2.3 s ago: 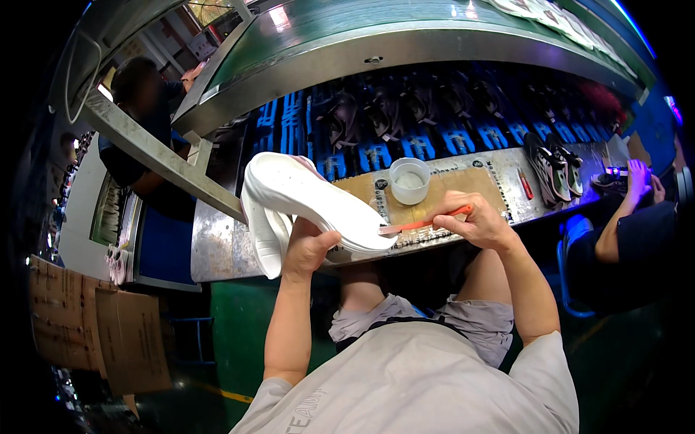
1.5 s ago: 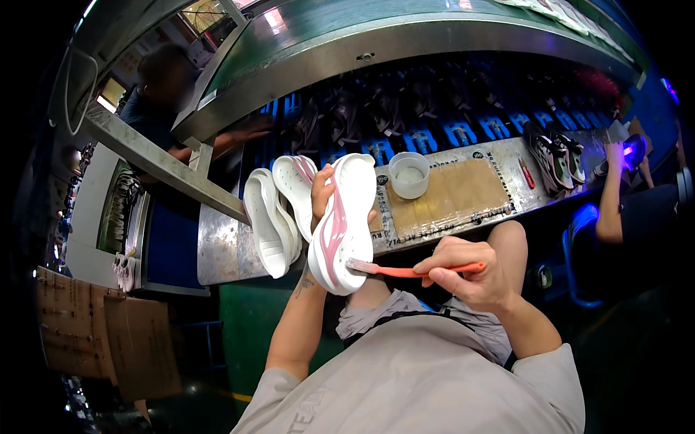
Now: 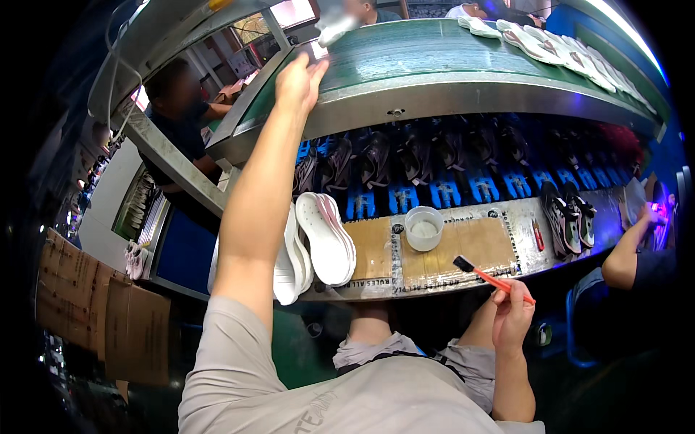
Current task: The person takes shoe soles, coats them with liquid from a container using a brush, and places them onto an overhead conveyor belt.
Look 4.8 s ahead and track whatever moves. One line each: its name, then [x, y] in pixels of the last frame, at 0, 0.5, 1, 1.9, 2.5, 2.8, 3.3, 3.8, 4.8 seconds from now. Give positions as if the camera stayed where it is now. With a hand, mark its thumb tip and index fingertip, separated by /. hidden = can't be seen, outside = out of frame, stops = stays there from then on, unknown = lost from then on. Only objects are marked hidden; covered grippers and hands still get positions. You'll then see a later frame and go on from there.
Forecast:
orange-handled brush: [491, 280] [464, 254] [447, 219] [433, 253] [418, 284] [418, 305] [411, 275] [453, 257] [456, 283]
white and pink shoe sole: [337, 26] [343, 47] [343, 47] [343, 47] hidden hidden hidden hidden hidden
white and pink shoe sole: [287, 260] [283, 247] [299, 265] [362, 317] [355, 261] [332, 245] [357, 245] [369, 289] [345, 52]
left hand: [302, 49]/[312, 48] [295, 251]/[275, 254] [298, 264]/[300, 253] [338, 287]/[389, 306] [331, 265]/[357, 236] [320, 263]/[327, 221] [368, 287]/[352, 233] [346, 287]/[383, 280] [324, 242]/[306, 243]
right hand: [520, 282]/[505, 281] [477, 255]/[470, 254] [448, 219]/[448, 215] [447, 249]/[440, 250] [433, 286]/[426, 283] [429, 304]/[425, 304] [429, 268]/[410, 275] [479, 257]/[464, 257] [477, 281]/[464, 281]

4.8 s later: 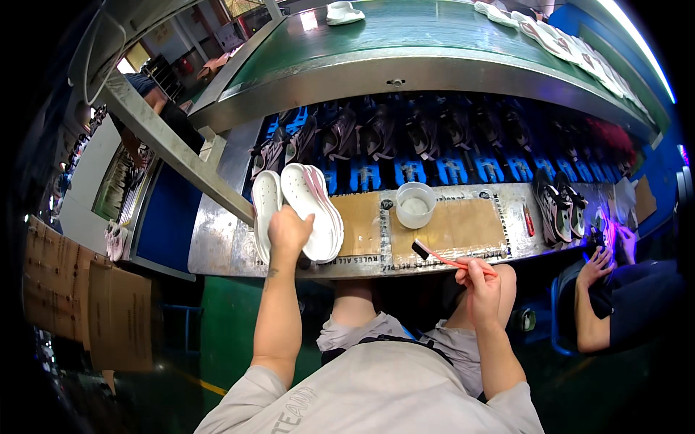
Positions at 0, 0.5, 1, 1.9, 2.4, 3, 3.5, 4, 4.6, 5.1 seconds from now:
orange-handled brush: [452, 263] [432, 201] [435, 199] [413, 256] [411, 281] [428, 267] [474, 238] [478, 264] [450, 217] [431, 196]
white and pink shoe sole: [312, 212] [314, 213] [314, 239] [308, 222] [341, 265] [359, 250] [359, 242] [311, 23] stops
white and pink shoe sole: hidden hidden [307, 204] [307, 204] [307, 204] [307, 204] [307, 204] [307, 204] [321, 213] [319, 217]
left hand: [310, 216]/[291, 217] [308, 222]/[306, 219] [293, 248]/[326, 225] [343, 271]/[331, 218] [375, 264]/[348, 207] [368, 246]/[353, 217] [330, 257]/[372, 236] [305, 43]/[333, 39] [329, 218]/[311, 223] [316, 222]/[319, 219]
right hand: [473, 261]/[459, 261] [435, 197]/[435, 196] [439, 200]/[438, 196] [424, 259]/[422, 258] [431, 277]/[418, 279] [454, 254]/[425, 265] [498, 242]/[481, 237] [500, 267]/[486, 264] [461, 216]/[455, 216] [435, 198]/[436, 198]

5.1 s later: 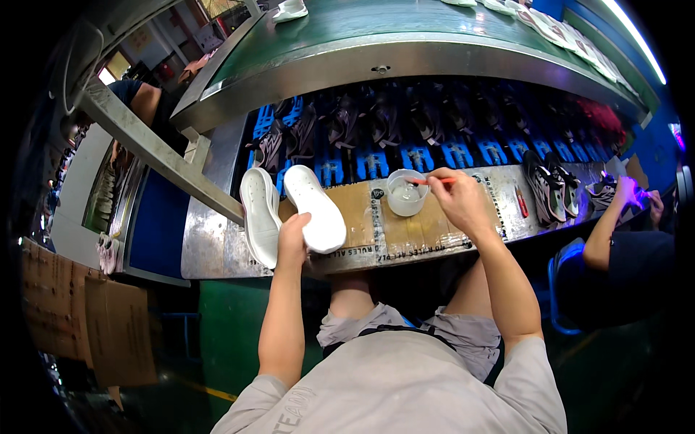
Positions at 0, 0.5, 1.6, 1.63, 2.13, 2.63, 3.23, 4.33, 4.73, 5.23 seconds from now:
orange-handled brush: [429, 181] [432, 197] [420, 254] [417, 258] [417, 303] [436, 241] [473, 239] [429, 184] [434, 184] [405, 217]
white and pink shoe sole: [315, 208] [322, 225] [331, 261] [333, 263] [347, 238] [359, 239] outside [326, 9] hidden hidden
white and pink shoe sole: hidden hidden [310, 199] [310, 199] [310, 199] [310, 199] [310, 199] [323, 236] [324, 227] [342, 225]
left hand: [312, 213]/[315, 210] [309, 245]/[337, 224] [374, 251]/[347, 200] [375, 247]/[349, 200] [370, 224]/[350, 189] [363, 228]/[347, 200] [295, 2]/[328, 9] [299, 243]/[327, 228] [314, 245]/[332, 229] [336, 261]/[358, 222]
right hand: [433, 183]/[434, 183] [441, 199]/[433, 196] [437, 248]/[423, 251] [437, 250]/[422, 253] [427, 301]/[414, 299] [467, 235]/[438, 238] [499, 244]/[480, 240] [430, 183]/[431, 182] [437, 188]/[433, 183] [419, 221]/[410, 215]

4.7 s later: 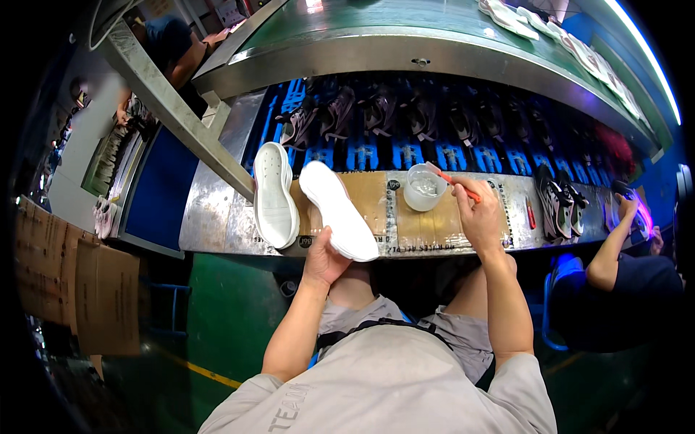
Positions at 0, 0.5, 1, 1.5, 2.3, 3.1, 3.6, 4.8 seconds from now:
orange-handled brush: [454, 182] [424, 210] [434, 234] [427, 266] [452, 223] [473, 243] [462, 196] [439, 213]
white and pink shoe sole: [338, 212] [362, 211] [332, 204] [361, 230] [370, 222] outside stops
white and pink shoe sole: [275, 195] [275, 195] [275, 195] [275, 195] [275, 195] [275, 195] [276, 189] [355, 258]
left hand: [325, 229]/[343, 215] [351, 247]/[374, 210] [375, 249]/[358, 196] [388, 220]/[375, 184] [376, 234]/[362, 193] [311, 22]/[327, 18] [291, 197]/[264, 198] [322, 252]/[370, 251]
right hand: [456, 186]/[453, 181] [438, 216]/[429, 209] [444, 236]/[436, 236] [450, 262]/[432, 263] [478, 216]/[452, 219] [493, 246]/[478, 242] [472, 198]/[466, 196] [451, 213]/[442, 212]

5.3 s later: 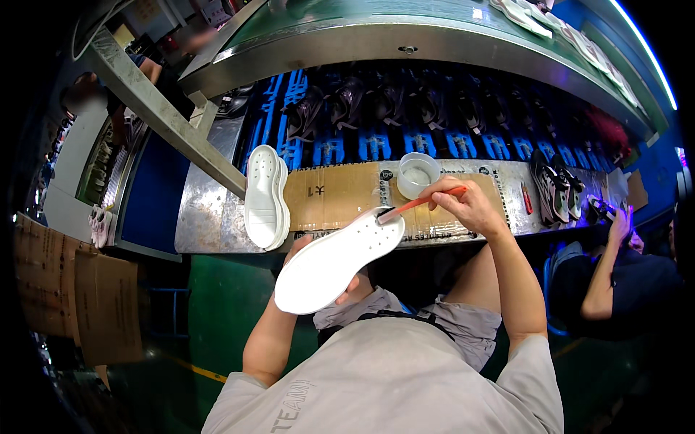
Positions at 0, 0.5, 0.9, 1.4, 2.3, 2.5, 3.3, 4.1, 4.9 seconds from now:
orange-handled brush: [419, 201] [411, 236] [417, 250] [416, 207] [469, 237] [465, 246] [440, 174] [449, 165] [403, 204]
white and pink shoe sole: [339, 260] [342, 203] [327, 179] [357, 190] outside outside outside hidden hidden
white and pink shoe sole: [265, 196] [265, 196] [265, 196] [265, 196] [265, 196] [265, 196] [264, 195] [330, 237] [332, 238]
left hand: [305, 235]/[358, 244] [312, 214]/[348, 195] [335, 219]/[316, 167] [374, 239]/[352, 184] outside outside [264, 197]/[246, 195] [298, 242]/[339, 225] [296, 232]/[352, 224]
right hand: [433, 199]/[424, 200] [428, 239]/[417, 235] [430, 246]/[417, 251] [442, 201]/[416, 205] [489, 237]/[476, 237] [485, 246]/[470, 244] [450, 171]/[447, 170] [455, 167]/[449, 165] [418, 202]/[409, 202]

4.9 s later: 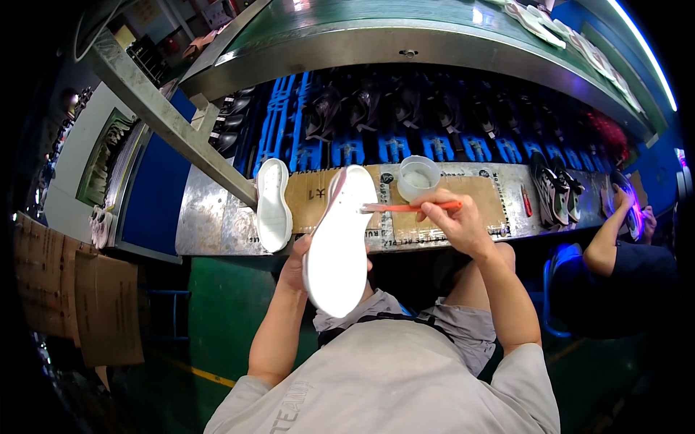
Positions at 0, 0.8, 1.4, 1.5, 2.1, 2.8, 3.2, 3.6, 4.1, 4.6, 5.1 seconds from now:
orange-handled brush: [409, 207] [414, 249] [419, 212] [433, 214] [461, 236] [455, 245] [452, 199] [439, 174] [450, 178] [420, 195] [403, 234]
white and pink shoe sole: [339, 241] [321, 185] [340, 211] [327, 225] [339, 169] outside outside outside hidden hidden hidden
white and pink shoe sole: [273, 205] [273, 205] [273, 205] [273, 205] [273, 205] [273, 205] [275, 203] [295, 201] [331, 230] [345, 269] [341, 222]
left hand: [304, 235]/[359, 226] [345, 235]/[307, 170] [311, 223]/[341, 204] [302, 231]/[335, 220] [273, 182]/[302, 171] [268, 125]/[262, 132] [283, 212]/[263, 213] [286, 214]/[290, 207] [295, 236]/[340, 220] [298, 250]/[365, 259] [306, 235]/[346, 215]
right hand: [424, 206]/[415, 205] [429, 241]/[413, 247] [444, 208]/[423, 210] [456, 212]/[438, 212] [480, 236]/[467, 235] [470, 244]/[457, 243] [463, 198]/[457, 197] [441, 171]/[441, 174] [458, 178]/[453, 176] [432, 189]/[423, 193] [422, 230]/[412, 228]

